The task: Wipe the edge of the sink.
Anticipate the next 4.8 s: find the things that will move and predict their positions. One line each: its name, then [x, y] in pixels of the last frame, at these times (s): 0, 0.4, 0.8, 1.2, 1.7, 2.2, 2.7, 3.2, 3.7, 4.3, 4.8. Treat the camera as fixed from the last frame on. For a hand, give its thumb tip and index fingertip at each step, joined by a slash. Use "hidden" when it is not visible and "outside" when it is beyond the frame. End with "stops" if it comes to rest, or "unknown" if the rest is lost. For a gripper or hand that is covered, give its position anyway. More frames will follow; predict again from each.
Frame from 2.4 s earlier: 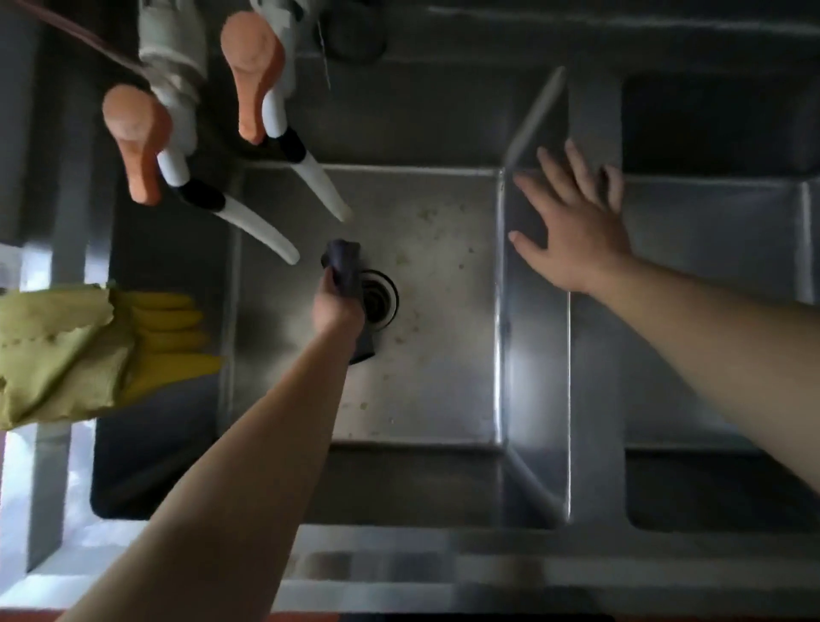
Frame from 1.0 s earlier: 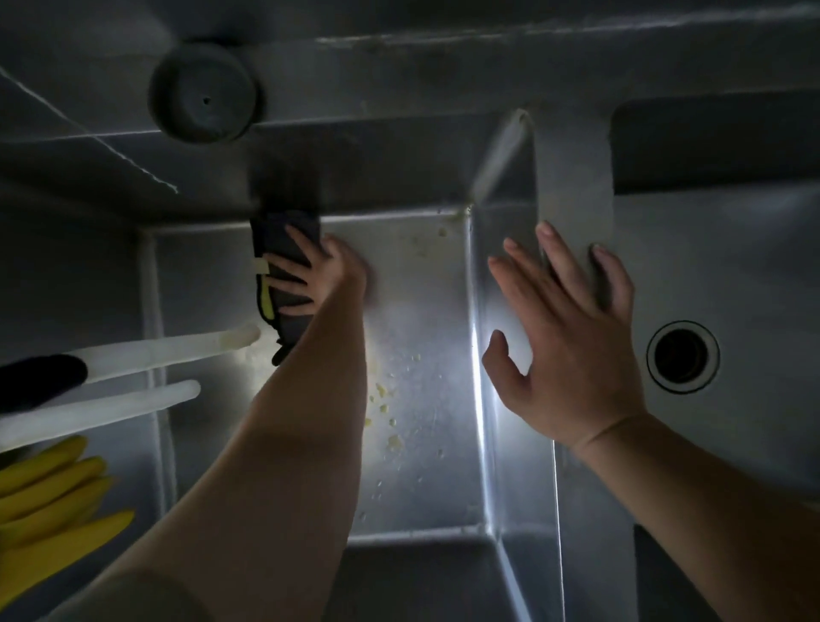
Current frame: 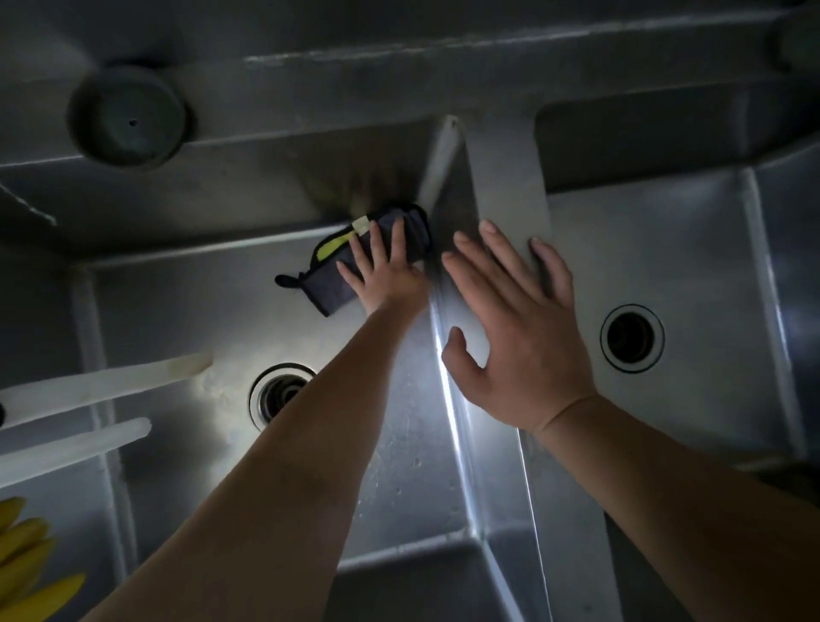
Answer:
dark grey cloth with yellow lining: [363, 260] [366, 259] [374, 335] [391, 476] [398, 547] [377, 511] [407, 506] [409, 512] [267, 509] [308, 540] [267, 536]
left hand: [416, 263]/[395, 221] [426, 275]/[414, 226] [408, 373]/[423, 313] [408, 522]/[449, 474] outside/[305, 546] outside outside outside outside outside outside
right hand: [454, 321]/[454, 252] [463, 320]/[455, 264] [461, 319]/[456, 287] [451, 328]/[439, 277] [424, 501]/[386, 461] [406, 539]/[371, 491] [377, 544]/[413, 479] [412, 553]/[392, 464] [278, 556]/[261, 455] [337, 551]/[316, 477] [296, 565]/[249, 555]

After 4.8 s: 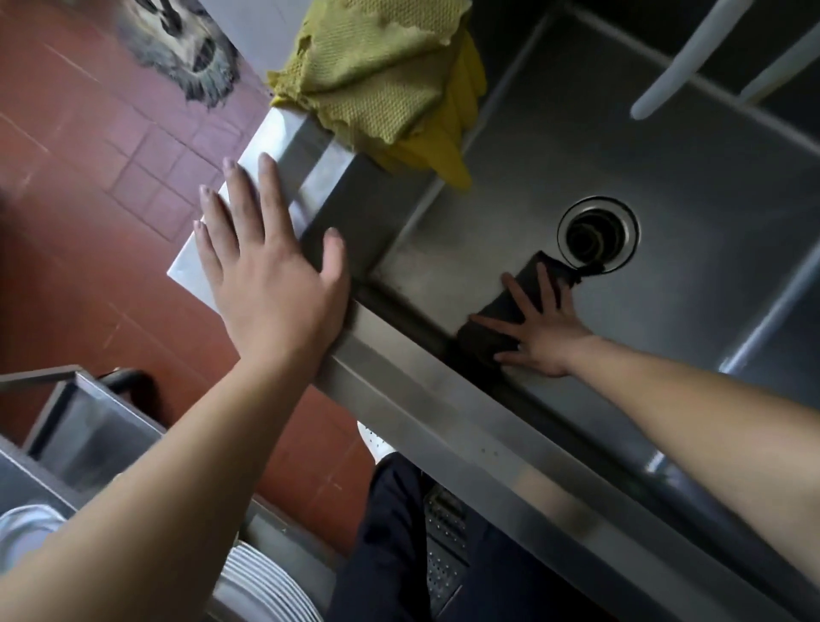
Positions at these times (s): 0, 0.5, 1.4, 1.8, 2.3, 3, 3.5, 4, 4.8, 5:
dark grey cloth with yellow lining: [519, 308] [448, 257] [503, 315] [494, 327] [493, 322] [549, 86] [535, 132] [565, 92] [674, 271] [727, 192]
left hand: [329, 229]/[257, 159] [320, 248]/[256, 158] [330, 255]/[263, 159] [327, 257]/[260, 161] [369, 261]/[384, 163] [427, 63]/outside [427, 60]/outside [426, 67]/outside [508, 297]/[538, 228] [499, 263]/[522, 193]
right hand: [494, 354]/[478, 312] [396, 259]/[436, 223] [479, 347]/[493, 295] [550, 371]/[520, 315] [478, 347]/[477, 303] [515, 105]/[545, 77] [499, 157]/[512, 117] [529, 111]/[551, 74] [613, 273]/[648, 245] [659, 194]/[707, 170]

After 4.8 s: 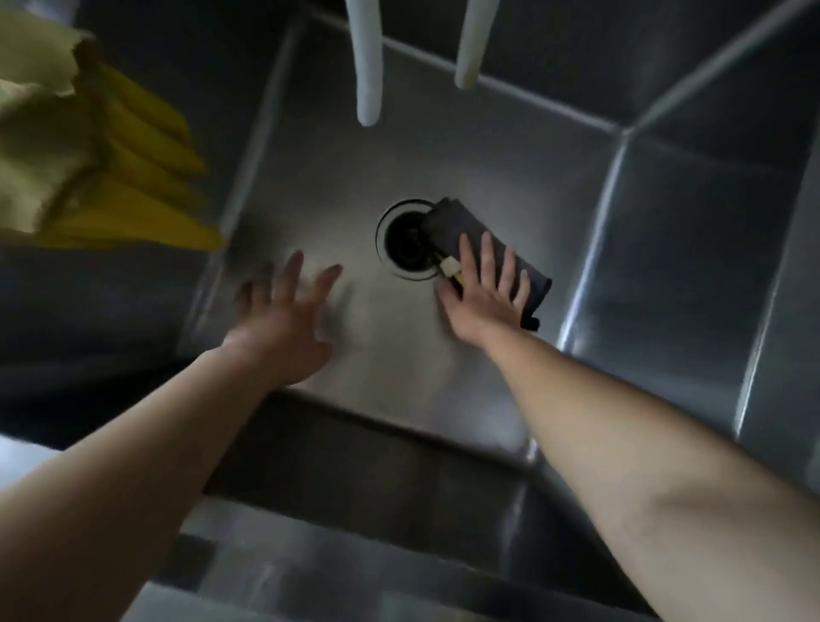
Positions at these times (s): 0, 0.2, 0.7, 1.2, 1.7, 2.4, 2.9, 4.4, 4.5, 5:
dark grey cloth with yellow lining: [487, 260] [509, 173] [475, 147] [429, 282] [436, 343] [439, 387] [410, 362] [434, 527] [494, 569] outside
left hand: [327, 339]/[335, 257] [320, 299]/[318, 219] [331, 326]/[317, 242] [322, 314]/[314, 238] [340, 331]/[348, 282] [444, 399]/[464, 357] [377, 355]/[419, 341] [444, 537]/[497, 529] [473, 568]/[529, 548] outside
right hand: [439, 275]/[464, 238] [457, 187]/[493, 154] [429, 170]/[453, 131] [363, 306]/[403, 260] [394, 383]/[406, 332] [480, 454]/[484, 411] [504, 475]/[520, 460] [517, 562]/[513, 549] outside/[551, 551] outside

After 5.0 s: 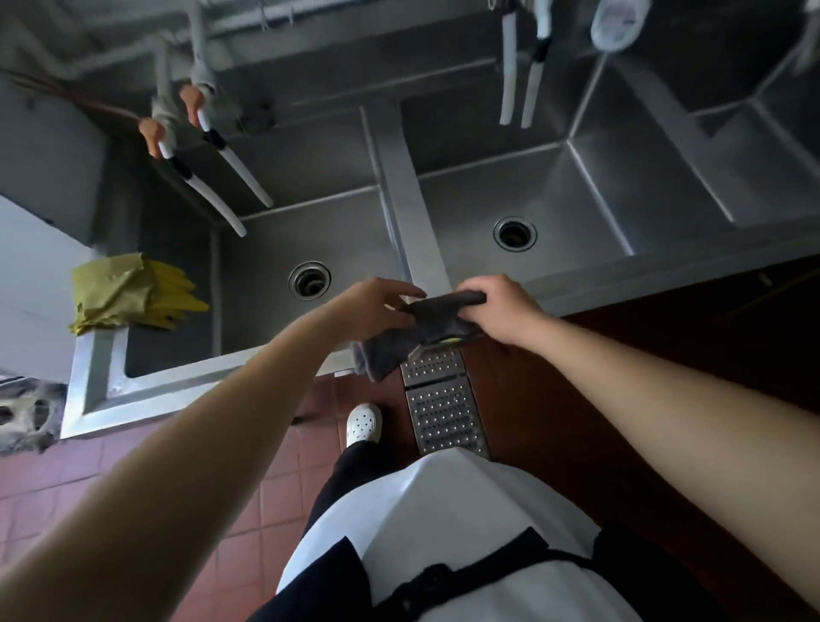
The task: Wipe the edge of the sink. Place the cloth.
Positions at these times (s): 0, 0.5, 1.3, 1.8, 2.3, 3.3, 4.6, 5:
dark grey cloth with yellow lining: [420, 328] [446, 294] [386, 144] [383, 136] [399, 189] [322, 339] [101, 260] [268, 204]
left hand: [405, 324]/[424, 296] [390, 292]/[385, 270] [414, 222]/[403, 201] [413, 217]/[400, 194] [387, 272]/[377, 264] [216, 402]/[232, 345] [47, 194]/[43, 188] [175, 127]/[183, 114]
right hand: [462, 314]/[455, 309] [446, 303]/[457, 256] [376, 164]/[384, 133] [376, 155]/[381, 127] [405, 225]/[396, 214] [291, 393]/[283, 376] [166, 285]/[157, 242] [359, 161]/[355, 151]

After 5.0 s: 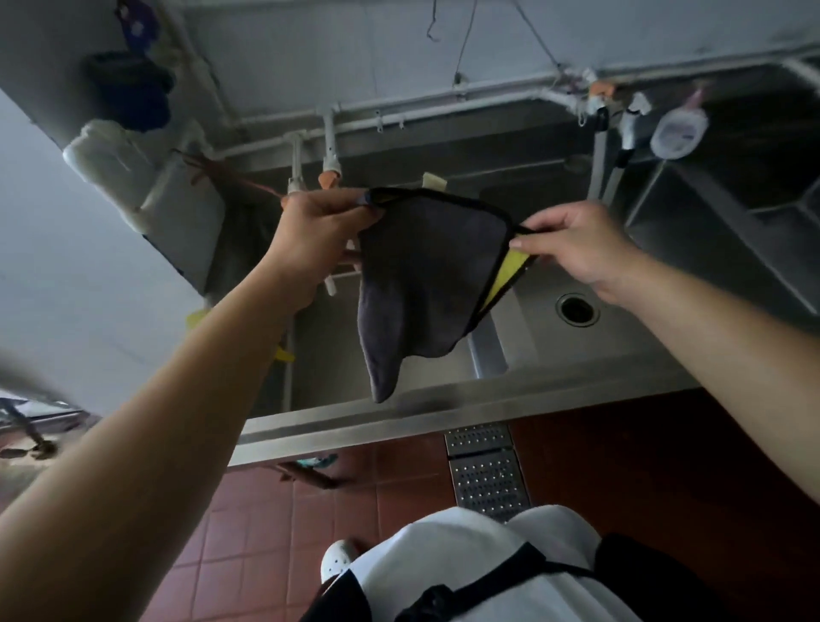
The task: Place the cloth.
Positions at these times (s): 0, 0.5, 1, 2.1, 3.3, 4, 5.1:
dark grey cloth with yellow lining: [433, 276] [573, 241] [564, 315] [550, 354] [548, 368] [544, 370] outside
left hand: [379, 212]/[390, 204] [497, 176]/[506, 172] [488, 258]/[496, 249] [504, 349]/[494, 348] [484, 367]/[483, 346] [500, 379]/[509, 369] outside
right hand: [512, 245]/[510, 237] [632, 205]/[636, 198] [591, 254]/[590, 240] [549, 340]/[548, 343] [579, 376]/[581, 363] [591, 393]/[585, 376] outside

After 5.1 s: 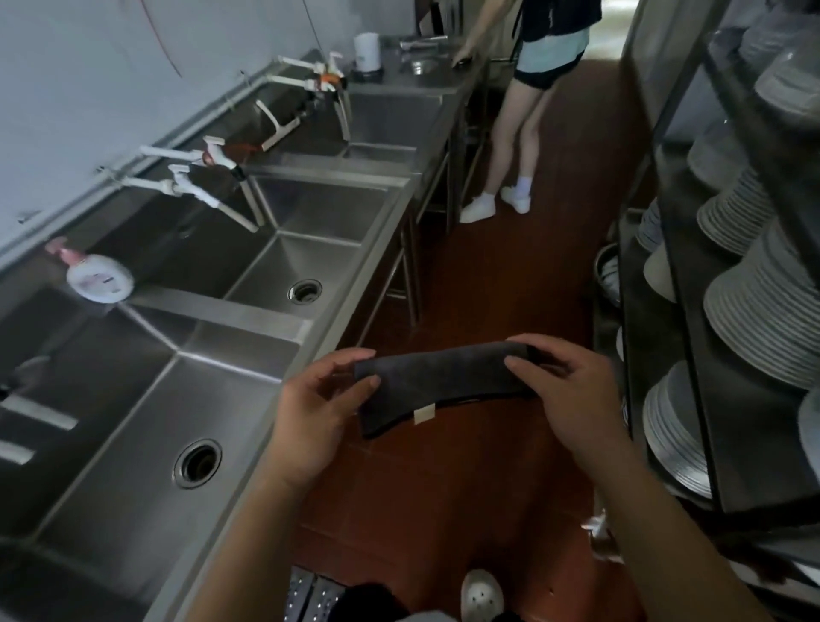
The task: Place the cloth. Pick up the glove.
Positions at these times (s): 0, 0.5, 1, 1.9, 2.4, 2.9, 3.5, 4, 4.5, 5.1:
dark grey cloth with yellow lining: [446, 381] [477, 174] [511, 83] [432, 49] [406, 53] [403, 64] [414, 44] hidden hidden hidden
left hand: [370, 383]/[370, 356] [432, 198]/[431, 182] [481, 102]/[483, 90] [415, 81]/[412, 79] [395, 82]/[391, 83] [413, 88]/[394, 97] [414, 89]/[393, 101] [464, 132]/[464, 148] [436, 221]/[438, 246] [365, 477]/[359, 563]
right hand: [508, 361]/[507, 342] [519, 184]/[517, 169] [546, 95]/[547, 83] [441, 57]/[438, 55] [406, 66]/[404, 67] [406, 85]/[398, 82] [401, 70]/[385, 70] [453, 109]/[423, 114] [400, 204]/[365, 217] [273, 437]/[221, 474]

